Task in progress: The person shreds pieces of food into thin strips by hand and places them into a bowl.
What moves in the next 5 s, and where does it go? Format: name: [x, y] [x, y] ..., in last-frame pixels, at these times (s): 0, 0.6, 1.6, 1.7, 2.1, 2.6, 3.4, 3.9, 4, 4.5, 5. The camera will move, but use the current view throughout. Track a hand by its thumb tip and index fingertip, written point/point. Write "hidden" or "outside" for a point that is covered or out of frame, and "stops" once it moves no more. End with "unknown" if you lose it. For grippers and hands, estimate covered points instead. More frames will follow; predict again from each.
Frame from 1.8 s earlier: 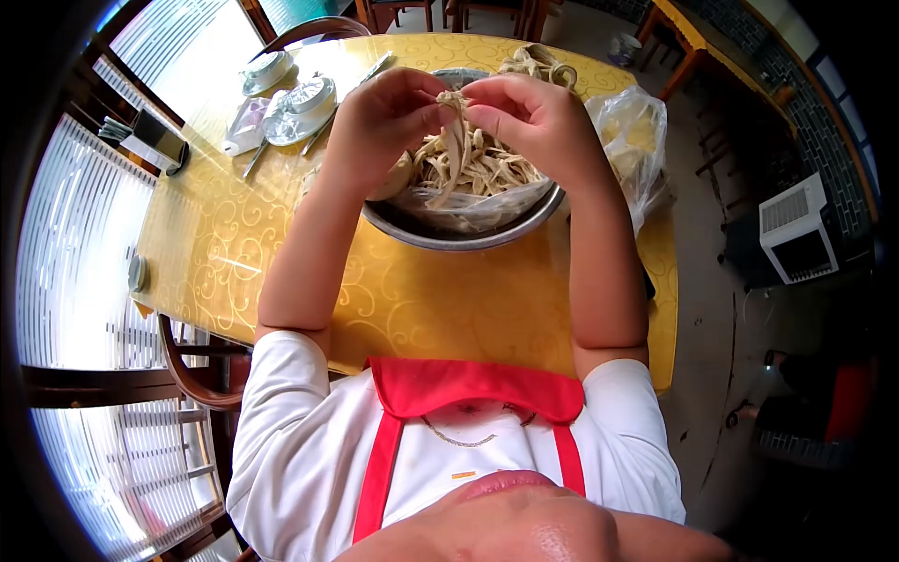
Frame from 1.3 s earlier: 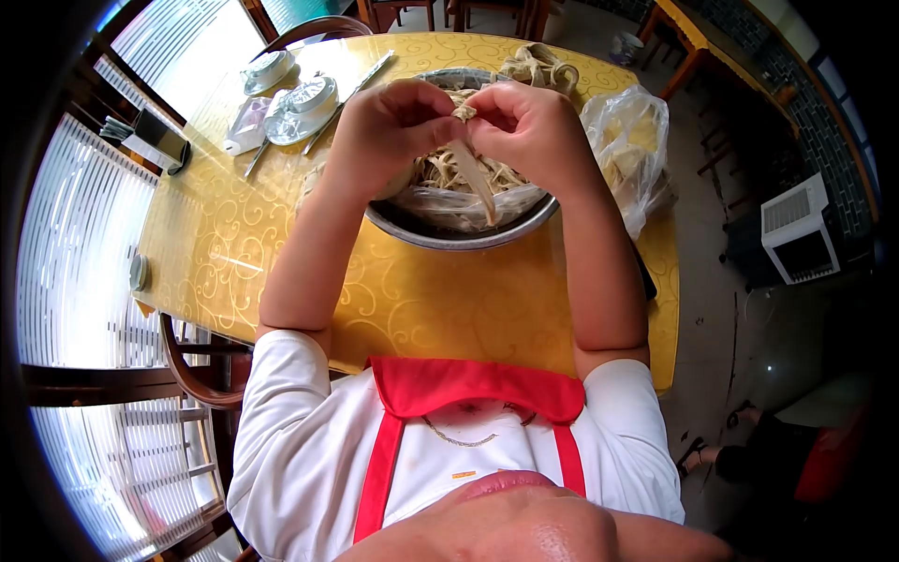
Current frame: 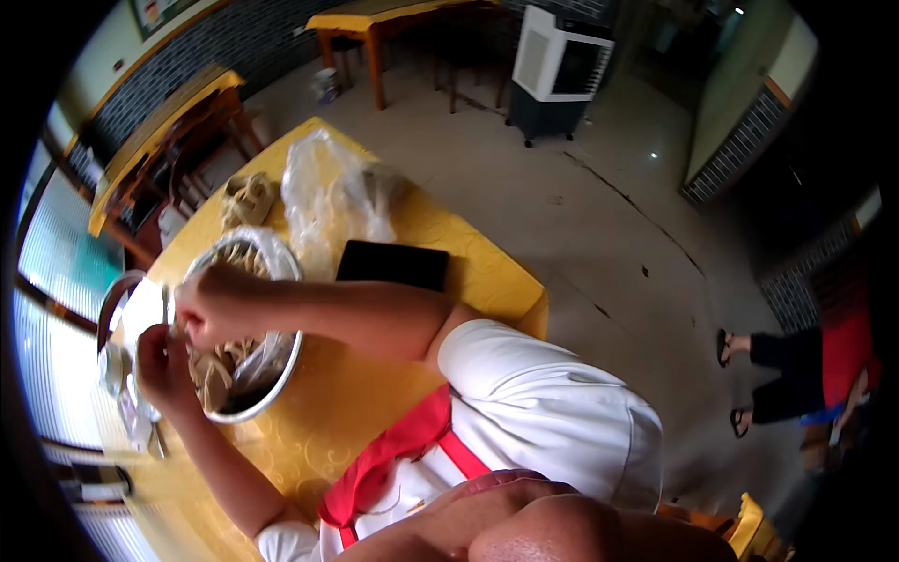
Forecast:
thin beige food strip: [176, 329] [115, 361] [206, 346] [209, 344] [214, 338] [202, 334] [156, 357] [187, 336] [190, 335] [185, 320] [160, 334]
left hand: [171, 332]/[166, 328] [111, 364]/[105, 354] [187, 342]/[179, 334] [190, 339]/[182, 332] [196, 340]/[188, 329] [181, 337]/[173, 331] [128, 366]/[116, 348] [172, 337]/[162, 322] [177, 336]/[165, 321] [186, 336]/[180, 327] [172, 356]/[167, 348]
right hand: [199, 325]/[196, 317] [211, 261]/[212, 254] [194, 328]/[194, 326] [197, 326]/[196, 324] [199, 320]/[189, 313] [194, 312]/[186, 308] [215, 285]/[214, 276] [189, 334]/[187, 328] [188, 325]/[187, 319] [191, 319]/[187, 312] [202, 274]/[201, 264]

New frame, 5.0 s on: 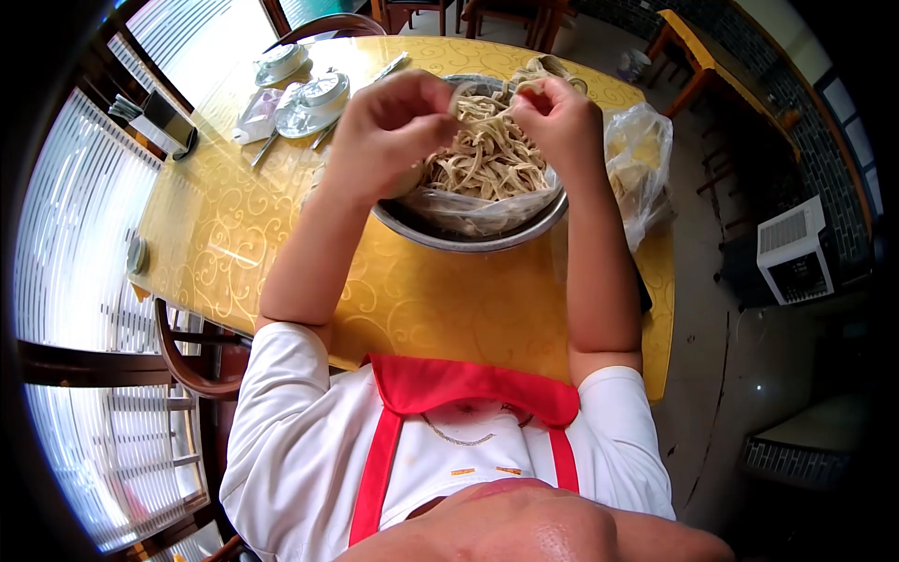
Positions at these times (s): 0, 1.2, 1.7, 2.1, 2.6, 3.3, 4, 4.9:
large beige food chunk: [406, 183] [406, 183] [406, 183] [406, 183] [419, 159] [472, 87] [457, 78] [467, 90]
left hand: [447, 124]/[450, 112] [456, 123]/[464, 97] [454, 126]/[462, 91] [443, 136]/[448, 117] [413, 180]/[417, 153] [449, 107]/[452, 53] [469, 125]/[452, 61] [475, 125]/[456, 87]
right hand: [520, 100]/[523, 94] [543, 406]/[517, 367] [515, 394]/[482, 358] [519, 353]/[474, 308] [567, 132]/[557, 80] [482, 112]/[479, 109] [487, 105]/[500, 76] [495, 94]/[494, 78]

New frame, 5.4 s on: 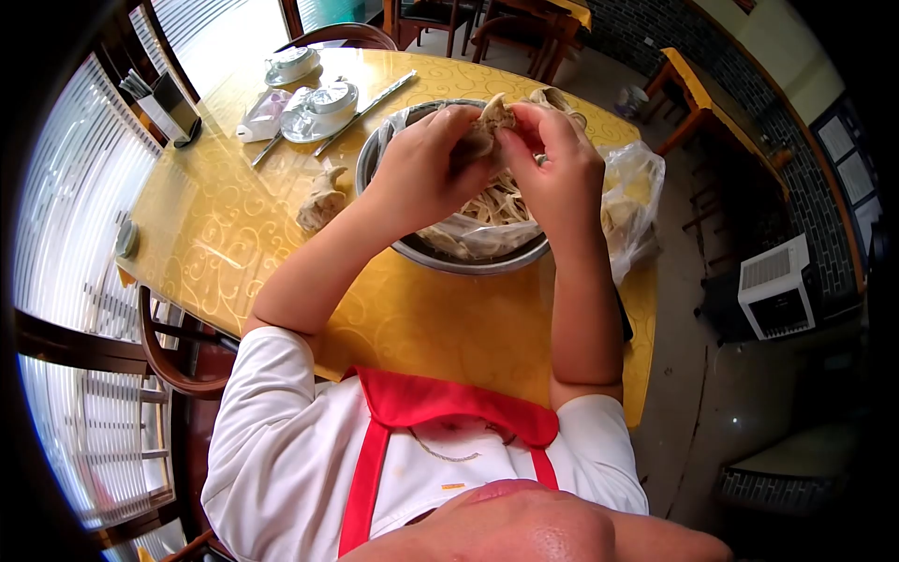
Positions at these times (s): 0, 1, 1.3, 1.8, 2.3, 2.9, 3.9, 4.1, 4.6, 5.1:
large beige food chunk: [485, 126] [494, 127] [464, 121] [476, 124] [478, 162] [347, 149] [419, 196] stops
long thick beige food piece: hidden hidden hidden hidden hidden [623, 128] [475, 151] [479, 148] [470, 152] [436, 113]
left hand: [482, 159]/[481, 117] [471, 152]/[480, 120] [444, 126]/[442, 105] [432, 130]/[434, 103] [369, 111]/[393, 94] [352, 83]/[359, 76] [479, 148]/[478, 111] [473, 152]/[479, 112] [472, 144]/[463, 116] [419, 94]/[399, 71]
right hand: [505, 133]/[520, 111] [495, 153]/[511, 138] [485, 151]/[499, 149] [499, 146]/[499, 135] [573, 109]/[556, 108] [631, 107]/[618, 97] [488, 134]/[501, 115] [491, 135]/[505, 121] [484, 136]/[490, 125] [521, 112]/[520, 107]

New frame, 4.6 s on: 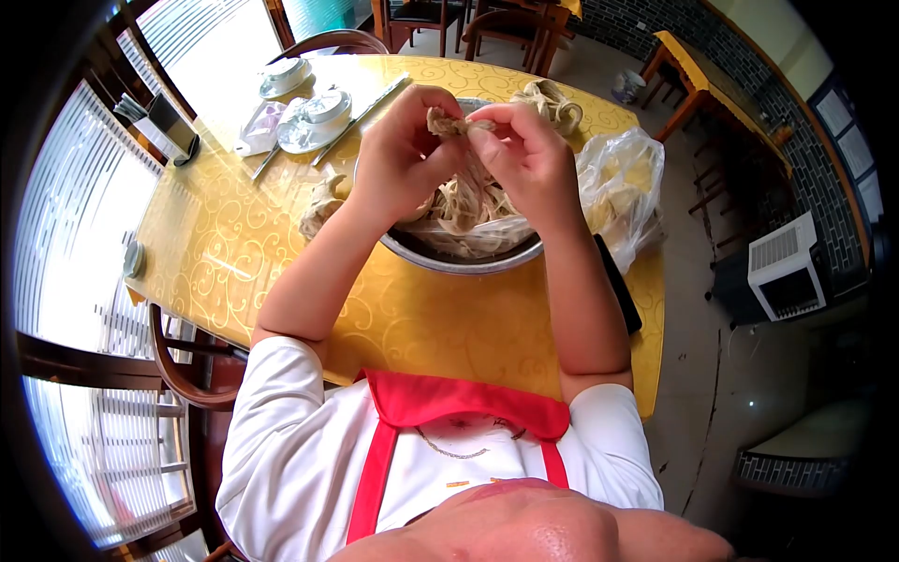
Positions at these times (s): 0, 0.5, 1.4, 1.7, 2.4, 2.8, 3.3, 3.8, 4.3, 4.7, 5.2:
long thick beige food piece: [461, 152] [424, 115] [410, 160] [417, 175] [423, 166] [436, 164] [330, 134] [400, 154] [411, 149] [426, 133] [436, 141]
left hand: [463, 144]/[451, 116] [406, 98]/[384, 78] [458, 127]/[455, 116] [478, 153]/[471, 148] [462, 150]/[458, 136] [469, 156]/[465, 142] [379, 97]/[380, 99] [448, 114]/[447, 119] [463, 143]/[458, 136] [456, 154]/[453, 150] [461, 160]/[458, 152]
right hand: [474, 135]/[479, 123] [509, 108]/[508, 103] [517, 125]/[507, 107] [494, 142]/[490, 118] [485, 146]/[483, 138] [483, 149]/[487, 139] [568, 111]/[572, 112] [483, 140]/[481, 129] [481, 149]/[478, 144] stops

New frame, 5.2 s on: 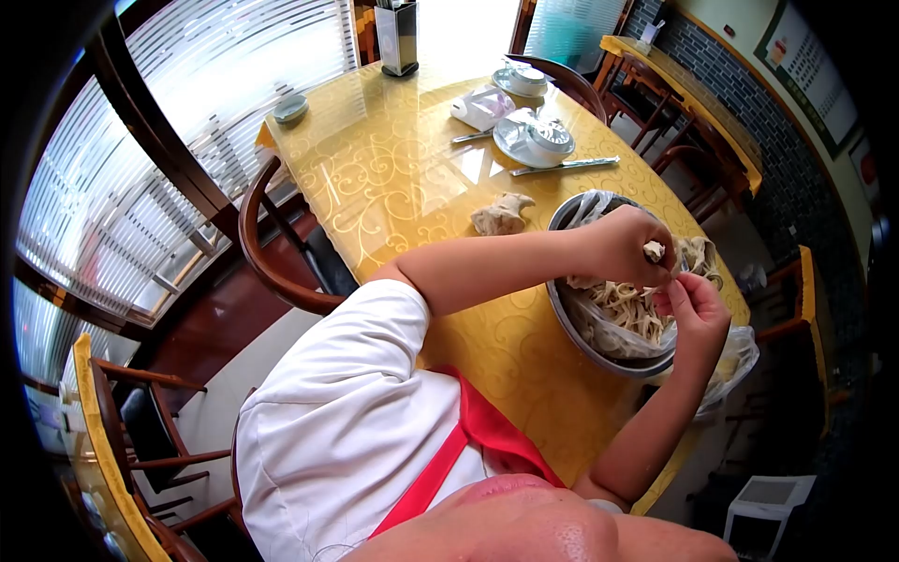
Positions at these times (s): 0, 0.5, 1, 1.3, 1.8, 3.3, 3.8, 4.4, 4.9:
long thick beige food piece: [653, 251] [653, 259] [626, 221] [637, 243] [654, 269] [667, 272] [666, 273] [641, 156] [666, 276]
left hand: [660, 278]/[660, 271] [652, 281]/[656, 268] [662, 234]/[661, 232] [660, 260]/[651, 246] [673, 278]/[689, 243] [681, 263]/[684, 248] [674, 265]/[681, 248] [627, 135]/[628, 112] [676, 270]/[682, 252]
right hand: [674, 280]/[671, 275] [662, 281]/[666, 277] [717, 287]/[719, 288] [670, 282]/[675, 280] [669, 272]/[671, 262] [693, 276]/[700, 272] [689, 270]/[689, 266] [727, 275]/[725, 274] [685, 282]/[695, 266]

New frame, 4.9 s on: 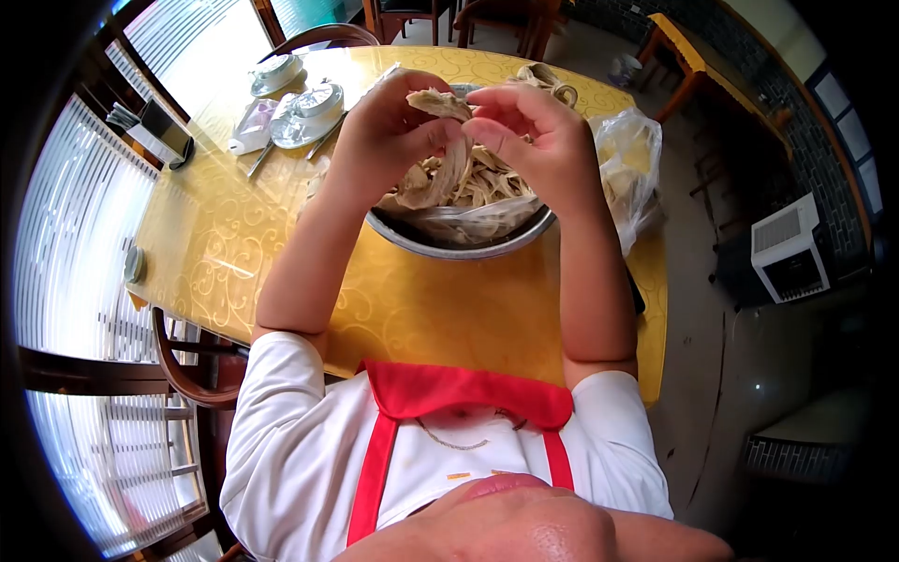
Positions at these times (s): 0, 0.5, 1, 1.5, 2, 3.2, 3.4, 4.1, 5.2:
long thick beige food piece: [452, 138] [452, 149] [450, 154] [454, 138] [406, 97] [408, 150] [409, 154] [372, 143] [412, 111]
left hand: [456, 124]/[452, 101] [459, 140]/[457, 124] [445, 115]/[450, 106] [442, 109]/[444, 94] [406, 99]/[397, 74] [460, 129]/[454, 124] [461, 128]/[454, 124] [407, 112]/[411, 106] [449, 129]/[446, 129]
right hand: [475, 126]/[479, 102] [471, 138]/[473, 122] [485, 118]/[473, 111] [454, 135]/[463, 106] [537, 76]/[532, 77] [468, 126]/[467, 116] [476, 123]/[474, 120] [523, 104]/[525, 101] [473, 127]/[475, 120]

